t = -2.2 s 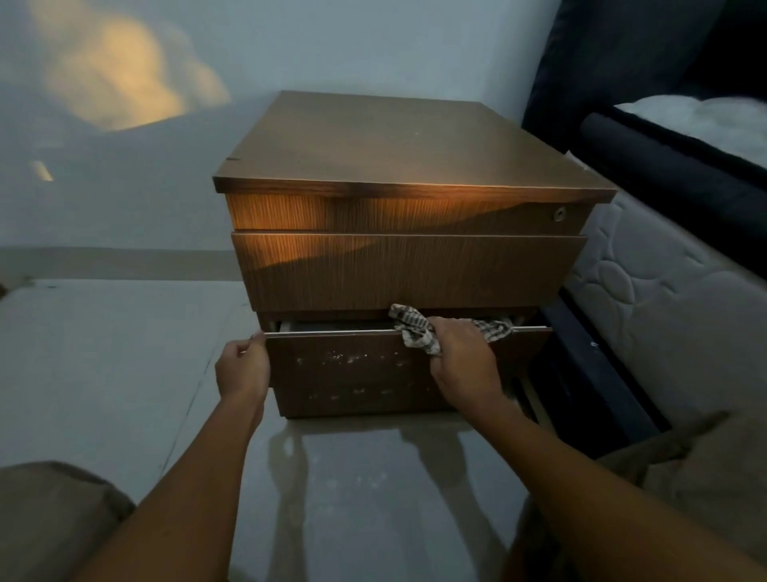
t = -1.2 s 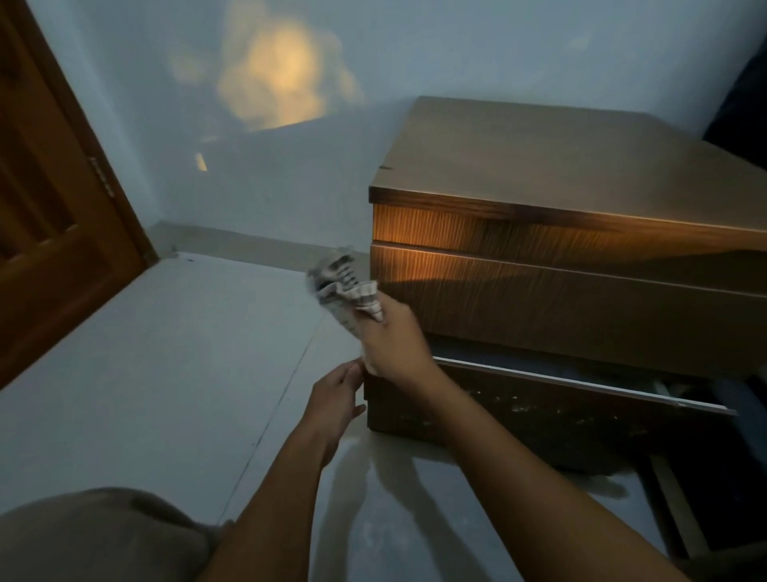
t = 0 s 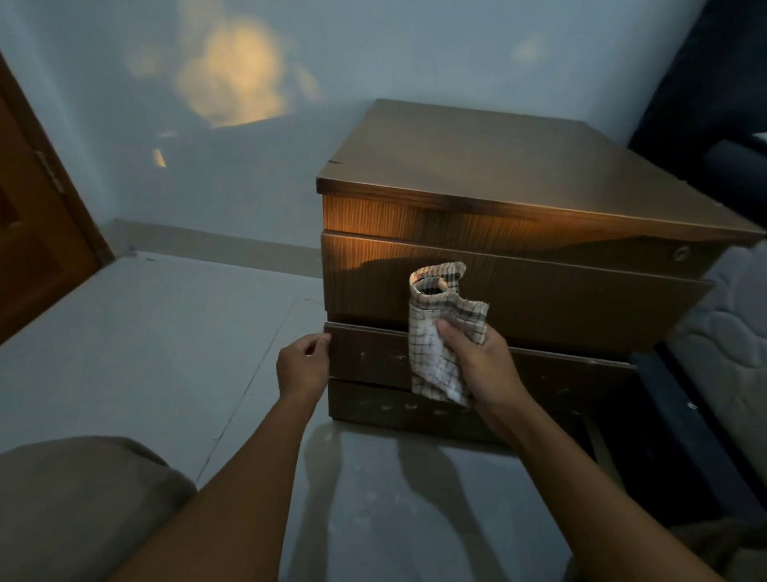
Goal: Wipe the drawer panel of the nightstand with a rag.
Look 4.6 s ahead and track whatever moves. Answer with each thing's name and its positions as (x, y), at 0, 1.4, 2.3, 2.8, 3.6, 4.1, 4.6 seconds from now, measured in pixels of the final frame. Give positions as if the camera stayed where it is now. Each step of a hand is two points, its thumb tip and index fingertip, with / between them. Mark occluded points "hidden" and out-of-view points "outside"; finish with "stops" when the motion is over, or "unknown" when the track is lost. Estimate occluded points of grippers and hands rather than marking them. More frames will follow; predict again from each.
checkered rag: (441, 332) (567, 375) (339, 344) (352, 399) (376, 430) (441, 441) (542, 429)
brown wooden drawer: (479, 370) (463, 364) (452, 358) (466, 365) stops
left hand: (324, 334)/(330, 338) (339, 317)/(329, 321) (302, 311)/(321, 326) (311, 313)/(333, 331) (312, 343)/(328, 344) (341, 379)/(338, 370) (347, 379)/(336, 378)
right hand: (440, 324)/(433, 316) (548, 385)/(578, 372) (322, 368)/(352, 337) (355, 414)/(352, 400) (385, 414)/(375, 413) (434, 431)/(434, 426) (537, 451)/(539, 439)

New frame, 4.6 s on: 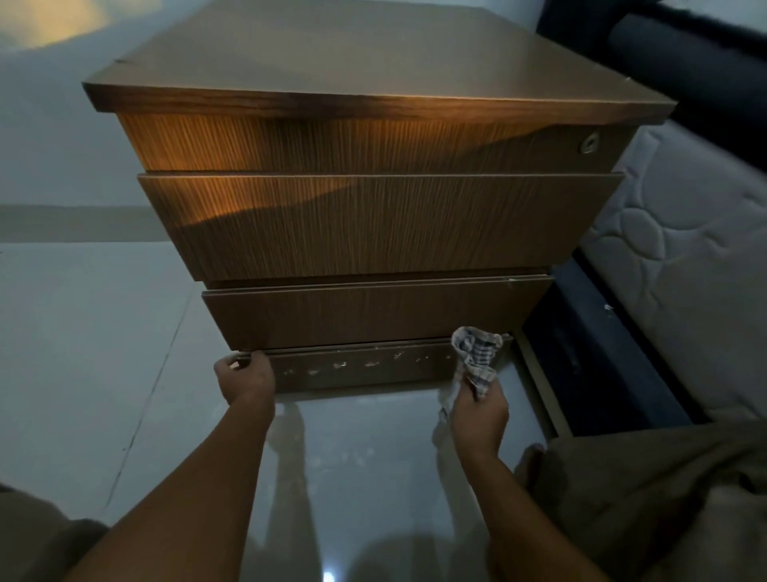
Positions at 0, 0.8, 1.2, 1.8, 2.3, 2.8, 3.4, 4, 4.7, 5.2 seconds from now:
checkered rag: (473, 360) (485, 347) (446, 352) (331, 371) (233, 378) (234, 368) (271, 362) (196, 341) (319, 387) (472, 388)
brown wooden drawer: (378, 365) (377, 381) (373, 381) (381, 377) (384, 381) (387, 380) (392, 378) (388, 379) (388, 367) (383, 365)
left hand: (258, 353)/(246, 354) (252, 372)/(236, 376) (249, 371)/(238, 376) (235, 388)/(240, 375) (232, 412)/(248, 384) (231, 417)/(243, 383) (232, 415)/(237, 380) (235, 403)/(253, 390) (246, 361)/(246, 366) (253, 354)/(249, 363)
right hand: (470, 383)/(472, 371) (505, 364)/(490, 346) (460, 369)/(454, 353) (347, 391)/(344, 355) (251, 385)/(243, 373) (255, 380)/(241, 362) (285, 376)/(281, 345) (204, 357)/(206, 354) (313, 383)/(312, 377) (460, 384)/(466, 385)

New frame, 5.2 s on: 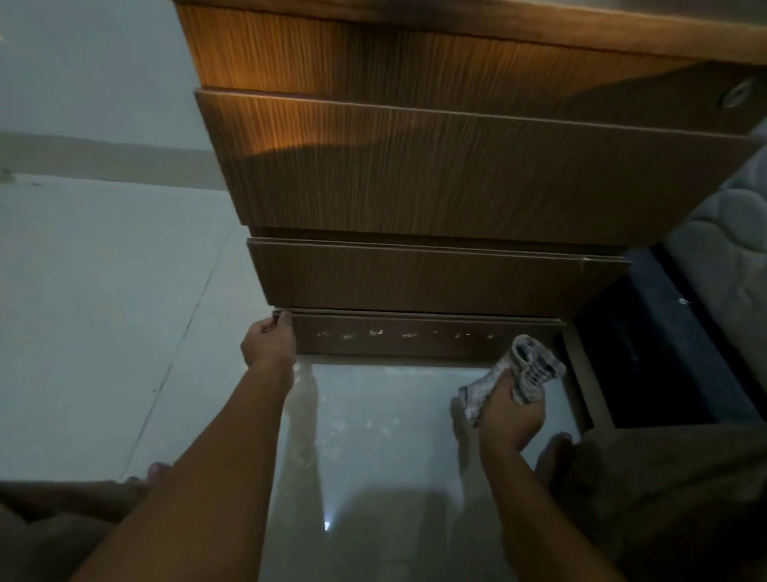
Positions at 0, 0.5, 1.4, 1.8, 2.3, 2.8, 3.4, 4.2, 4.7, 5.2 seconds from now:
checkered rag: (518, 372) (543, 349) (349, 342) (293, 336) (322, 365) (275, 370) (293, 293) outside outside outside
brown wooden drawer: (419, 337) (453, 290) (301, 262) (268, 275) (259, 289) (273, 136) stops
left hand: (287, 311)/(282, 319) (284, 312)/(278, 315) (283, 306)/(279, 314) (274, 304)/(280, 313) (273, 304)/(272, 313) (245, 310)/(254, 321) (261, 253)/(281, 264) outside outside outside
right hand: (505, 367)/(509, 368) (538, 346)/(542, 347) (338, 339)/(353, 332) (263, 352)/(265, 344) (322, 359)/(329, 360) (277, 352)/(268, 347) (292, 264)/(280, 259) outside outside outside

